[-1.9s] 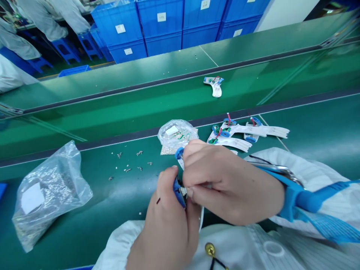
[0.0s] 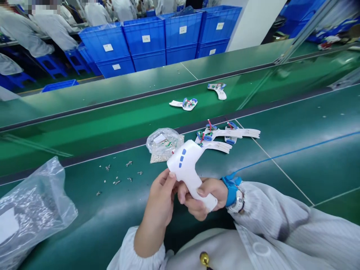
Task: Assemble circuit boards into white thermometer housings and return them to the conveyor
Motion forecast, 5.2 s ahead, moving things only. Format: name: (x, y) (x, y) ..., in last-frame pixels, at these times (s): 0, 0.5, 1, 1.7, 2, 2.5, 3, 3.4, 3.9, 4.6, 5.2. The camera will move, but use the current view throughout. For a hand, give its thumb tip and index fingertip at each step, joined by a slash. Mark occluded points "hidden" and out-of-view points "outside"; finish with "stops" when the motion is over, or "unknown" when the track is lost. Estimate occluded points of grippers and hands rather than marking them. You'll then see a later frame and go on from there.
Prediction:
white thermometer housing with circuit board: (190, 171) (193, 185) (171, 183) (173, 187) (169, 183) (167, 178) (166, 181) (167, 189) (171, 193) (162, 188) (169, 181)
left hand: (175, 168)/(184, 175) (182, 175)/(182, 173) (170, 187)/(166, 176) (172, 185)/(171, 182) (171, 182)/(170, 178) (157, 176)/(158, 171) (156, 175)/(156, 169) (163, 189)/(158, 167) (168, 196)/(164, 170) (171, 194)/(158, 175) (172, 188)/(161, 164)
right hand: (200, 194)/(183, 201) (217, 220)/(196, 229) (186, 172)/(182, 169) (169, 178)/(175, 186) (170, 174)/(174, 184) (170, 141)/(164, 140) (167, 168)/(167, 176) (165, 178)/(173, 190) (172, 181)/(185, 196) (173, 187)/(181, 206) (177, 178)/(178, 191)

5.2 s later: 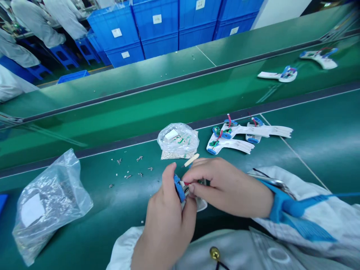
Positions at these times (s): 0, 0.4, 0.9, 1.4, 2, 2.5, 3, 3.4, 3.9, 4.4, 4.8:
white thermometer housing with circuit board: (188, 192) (215, 85) stops
white thermometer housing with circuit board: (226, 144) (226, 144) (216, 140) (211, 207) (223, 229) (227, 228) (186, 192) (193, 199) (184, 187) (176, 184) (187, 189)
left hand: (187, 191)/(174, 164) (184, 184)/(162, 160) (200, 192)/(196, 182) (191, 178)/(199, 168) (198, 190)/(195, 170) (199, 197)/(207, 181) (168, 183)/(164, 168) (187, 191)/(176, 182) (163, 172)/(167, 174) (165, 167)/(168, 171) (165, 181)/(163, 168)
right hand: (193, 182)/(195, 197) (228, 100)/(220, 97) (226, 149)/(228, 143) (231, 202)/(216, 185) (247, 235)/(201, 212) (248, 233)/(205, 210) unknown

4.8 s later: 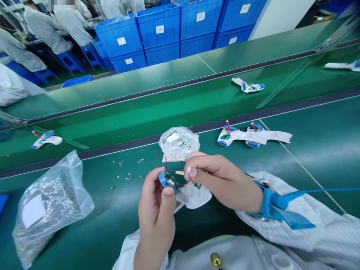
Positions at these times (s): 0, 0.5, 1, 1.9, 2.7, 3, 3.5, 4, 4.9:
white thermometer housing with circuit board: (188, 190) (196, 201) (197, 204) (197, 201) (189, 186) (185, 187) (196, 127) (219, 89) (219, 89)
white thermometer housing with circuit board: (234, 135) (234, 135) (234, 135) (234, 135) (234, 135) (234, 135) (234, 135) (232, 134) (219, 177)
left hand: (167, 182)/(165, 169) (179, 194)/(179, 173) (182, 201)/(182, 174) (182, 202)/(177, 174) (179, 189)/(170, 171) (175, 190)/(172, 173) (190, 187)/(164, 157) (212, 201)/(213, 187) (208, 191)/(214, 179)
right hand: (186, 170)/(191, 187) (192, 183)/(202, 199) (192, 186)/(213, 201) (193, 187)/(216, 199) (188, 181)/(188, 197) (189, 183)/(196, 202) (202, 108)/(195, 110) (244, 135)/(246, 130) (241, 212)/(213, 212)

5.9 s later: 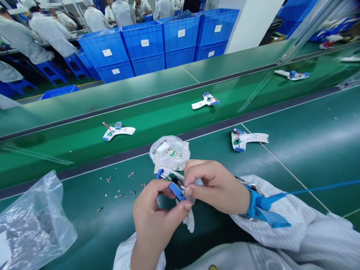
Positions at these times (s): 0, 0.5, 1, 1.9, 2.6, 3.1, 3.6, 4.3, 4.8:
white thermometer housing with circuit board: (181, 191) (182, 195) (182, 202) (187, 203) (188, 197) (203, 95) (211, 86) stops
white thermometer housing with circuit board: (118, 131) (118, 131) (118, 131) (118, 131) (118, 131) (118, 131) (161, 115) (163, 181) (158, 205)
left hand: (185, 196)/(173, 189) (176, 191)/(165, 179) (164, 187)/(160, 177) (175, 195)/(176, 174) (189, 200)/(180, 176) (188, 199)/(180, 174) (167, 183)/(167, 175) (165, 200)/(150, 174) (164, 200)/(159, 180)
right hand: (182, 183)/(191, 192) (178, 188)/(177, 190) (180, 184)/(182, 192) (180, 186)/(197, 199) (186, 192)/(195, 206) (204, 94)/(204, 94) (171, 124)/(171, 120) (198, 204)/(177, 212) (173, 172)/(172, 170)

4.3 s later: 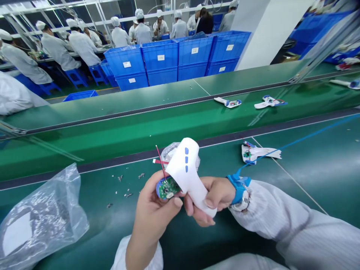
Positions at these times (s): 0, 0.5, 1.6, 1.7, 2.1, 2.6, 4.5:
white thermometer housing with circuit board: (257, 152) (257, 152) (257, 152) (257, 152) (257, 152) (257, 152) (249, 152)
white thermometer housing with circuit board: (187, 174) (186, 190) (205, 185) (201, 188) (194, 197) (196, 195) (233, 112)
left hand: (180, 197)/(168, 172) (180, 197)/(174, 179) (170, 185)/(170, 173) (171, 187)/(172, 172) (174, 199)/(176, 177) (184, 203)/(181, 176) unknown
right hand: (210, 205)/(189, 212) (188, 173)/(186, 171) (191, 165)/(196, 172) (188, 174)/(192, 185) (186, 186)/(192, 202) (191, 189)/(197, 205) (242, 158)/(241, 156)

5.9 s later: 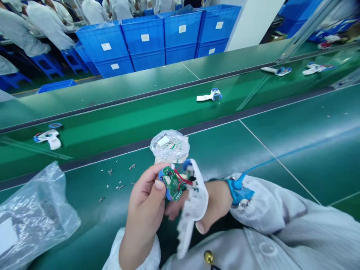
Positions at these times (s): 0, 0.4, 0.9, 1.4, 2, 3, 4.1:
white thermometer housing with circuit board: (191, 199) (185, 183) (185, 183) (175, 183) (182, 179) (182, 189) (182, 194)
left hand: (162, 177)/(169, 167) (180, 184)/(172, 169) (178, 182)/(170, 170) (160, 169)/(163, 164) (167, 177)/(164, 164) (175, 188)/(173, 164) (181, 193)/(172, 171)
right hand: (199, 228)/(179, 220) (184, 173)/(188, 177) (183, 162)/(187, 170) (177, 179)/(172, 183) (178, 164)/(183, 178) (186, 176)/(195, 191) (185, 181)/(194, 199)

